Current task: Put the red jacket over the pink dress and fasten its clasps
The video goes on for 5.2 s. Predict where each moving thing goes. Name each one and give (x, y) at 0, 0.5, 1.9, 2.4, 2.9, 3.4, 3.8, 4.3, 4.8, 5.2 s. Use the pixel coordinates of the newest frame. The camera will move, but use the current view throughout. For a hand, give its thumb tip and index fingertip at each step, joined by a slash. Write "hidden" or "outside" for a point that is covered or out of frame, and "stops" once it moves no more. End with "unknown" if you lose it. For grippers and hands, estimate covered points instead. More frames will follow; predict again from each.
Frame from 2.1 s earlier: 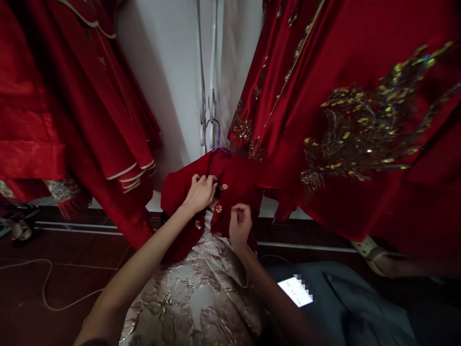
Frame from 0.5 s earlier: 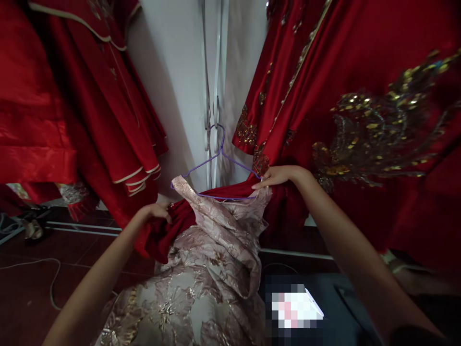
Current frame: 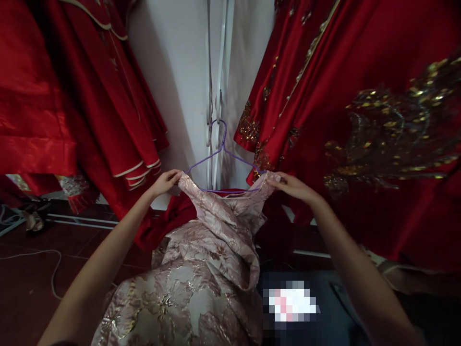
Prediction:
pink brocade dress: (203, 271) (203, 272) (213, 267) (206, 268) (205, 269) (205, 269) (205, 269) (205, 270) (206, 267) (207, 265)
left hand: (184, 175)/(185, 176) (177, 185)/(177, 186) (238, 197)/(240, 198) (176, 186)/(176, 188) (172, 181)/(174, 181) (182, 182)/(182, 182) (178, 187)/(177, 189) (185, 178)/(185, 177) (187, 187)/(187, 185) (185, 191)/(182, 195)
right hand: (270, 182)/(266, 181) (286, 178)/(282, 179) (271, 165)/(269, 166) (264, 164)/(264, 167) (264, 164)/(264, 167) (264, 164)/(265, 167) (265, 164)/(265, 167) (263, 164)/(264, 168) stops

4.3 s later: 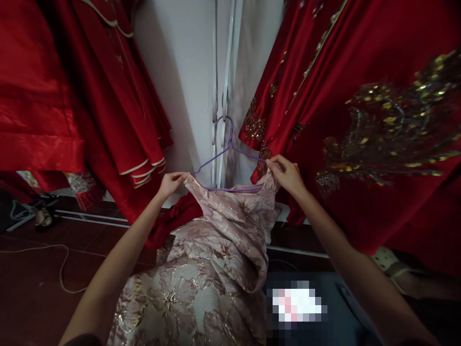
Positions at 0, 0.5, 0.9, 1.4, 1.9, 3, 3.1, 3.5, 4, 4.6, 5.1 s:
red jacket with flower clasps: (180, 212) (180, 212) (185, 208) (189, 197) (187, 194) (217, 179) (221, 179) (223, 179) (221, 179) (228, 177) (226, 177)
left hand: (188, 177)/(188, 175) (190, 186)/(190, 184) (188, 190)/(185, 193) (204, 148)/(201, 154) (205, 167)/(204, 172) (205, 169)/(200, 177) (205, 169)/(200, 177) (206, 171)/(203, 177) (205, 171)/(202, 175) (211, 176)/(208, 176) (204, 185)/(199, 182)
right hand: (268, 163)/(268, 167) (265, 164)/(266, 170) (266, 164)/(267, 170) (259, 174)/(262, 181) (237, 185)/(250, 187) (256, 158)/(250, 150) (268, 159)/(262, 153) (297, 175)/(288, 166) (288, 191)/(279, 184) (245, 174)/(246, 171) (246, 184)/(248, 181)

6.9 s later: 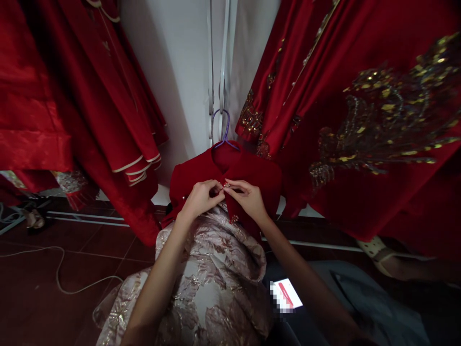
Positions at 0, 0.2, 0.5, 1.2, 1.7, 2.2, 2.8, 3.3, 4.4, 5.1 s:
red jacket with flower clasps: (225, 179) (224, 177) (224, 180) (226, 180) (226, 182) (226, 184) stops
left hand: (222, 194)/(224, 193) (222, 193)/(224, 194) (222, 194)/(228, 192) (202, 203)/(204, 196) (228, 213)/(231, 204) (221, 227)/(224, 226) (195, 204)/(197, 203) (198, 204)/(199, 200) (202, 205)/(200, 200) (205, 223)/(197, 214)
right hand: (227, 192)/(226, 182) (225, 192)/(224, 181) (225, 199)/(226, 182) (228, 217)/(230, 207) (244, 200)/(246, 192) (212, 205)/(212, 196) (209, 206)/(209, 196) (210, 205)/(208, 196) (208, 201)/(206, 192) (235, 218)/(234, 217)

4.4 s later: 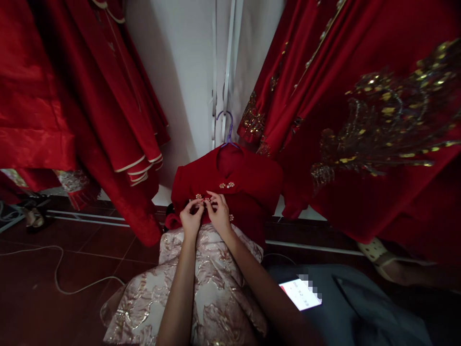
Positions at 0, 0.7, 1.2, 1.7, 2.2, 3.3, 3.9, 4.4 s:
left hand: (203, 205)/(202, 200) (207, 224)/(199, 214) (204, 220)/(199, 217) (204, 219)/(201, 215) (205, 221)/(202, 214) (193, 222)/(190, 215) (198, 222)/(200, 218) (206, 220)/(204, 215)
right hand: (209, 201)/(208, 192) (237, 219)/(235, 218) (231, 222)/(235, 222) (206, 213)/(209, 213) (207, 217)/(210, 215) (217, 215)/(222, 211) (216, 215)/(218, 213) (214, 214)/(211, 210)

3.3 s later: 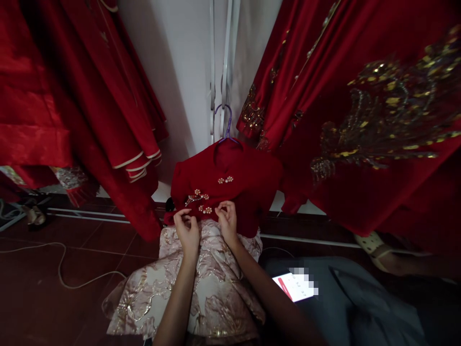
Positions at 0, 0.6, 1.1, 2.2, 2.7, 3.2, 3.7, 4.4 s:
left hand: (193, 218)/(189, 211) (198, 217)/(199, 213) (206, 215)/(204, 211) (204, 196)/(203, 194) (204, 194)/(202, 197) (229, 181)/(228, 177) (229, 183)/(229, 180) (211, 174)/(208, 166)
right hand: (216, 211)/(222, 207) (216, 210)/(218, 208) (213, 209)/(210, 206) (215, 211)/(211, 208) (215, 211)/(212, 209) (221, 213)/(218, 214) (221, 213)/(218, 214) (226, 174)/(224, 168)

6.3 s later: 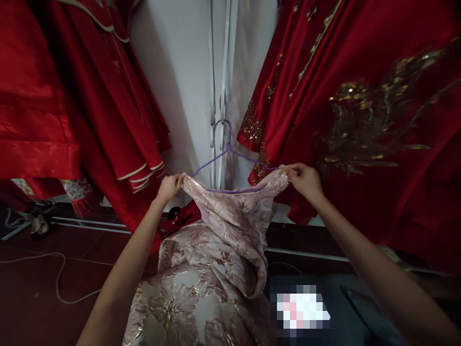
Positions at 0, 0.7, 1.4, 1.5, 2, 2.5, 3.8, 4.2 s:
red jacket with flower clasps: (183, 216) (183, 216) (183, 216) (183, 216) (183, 216) (183, 216) (185, 215) (183, 202)
left hand: (185, 178)/(183, 186) (227, 199)/(228, 202) (226, 203)/(230, 203) (226, 203)/(230, 205) (204, 192)/(206, 194) (181, 188)/(181, 187) (180, 221)/(181, 217) (191, 161)/(190, 165)
right hand: (284, 170)/(283, 171) (284, 184)/(281, 184) (278, 171)/(275, 171) (271, 171)/(268, 170) (266, 168)/(265, 171) (268, 162)/(269, 168) (265, 164)/(266, 172) (263, 169)/(268, 178)

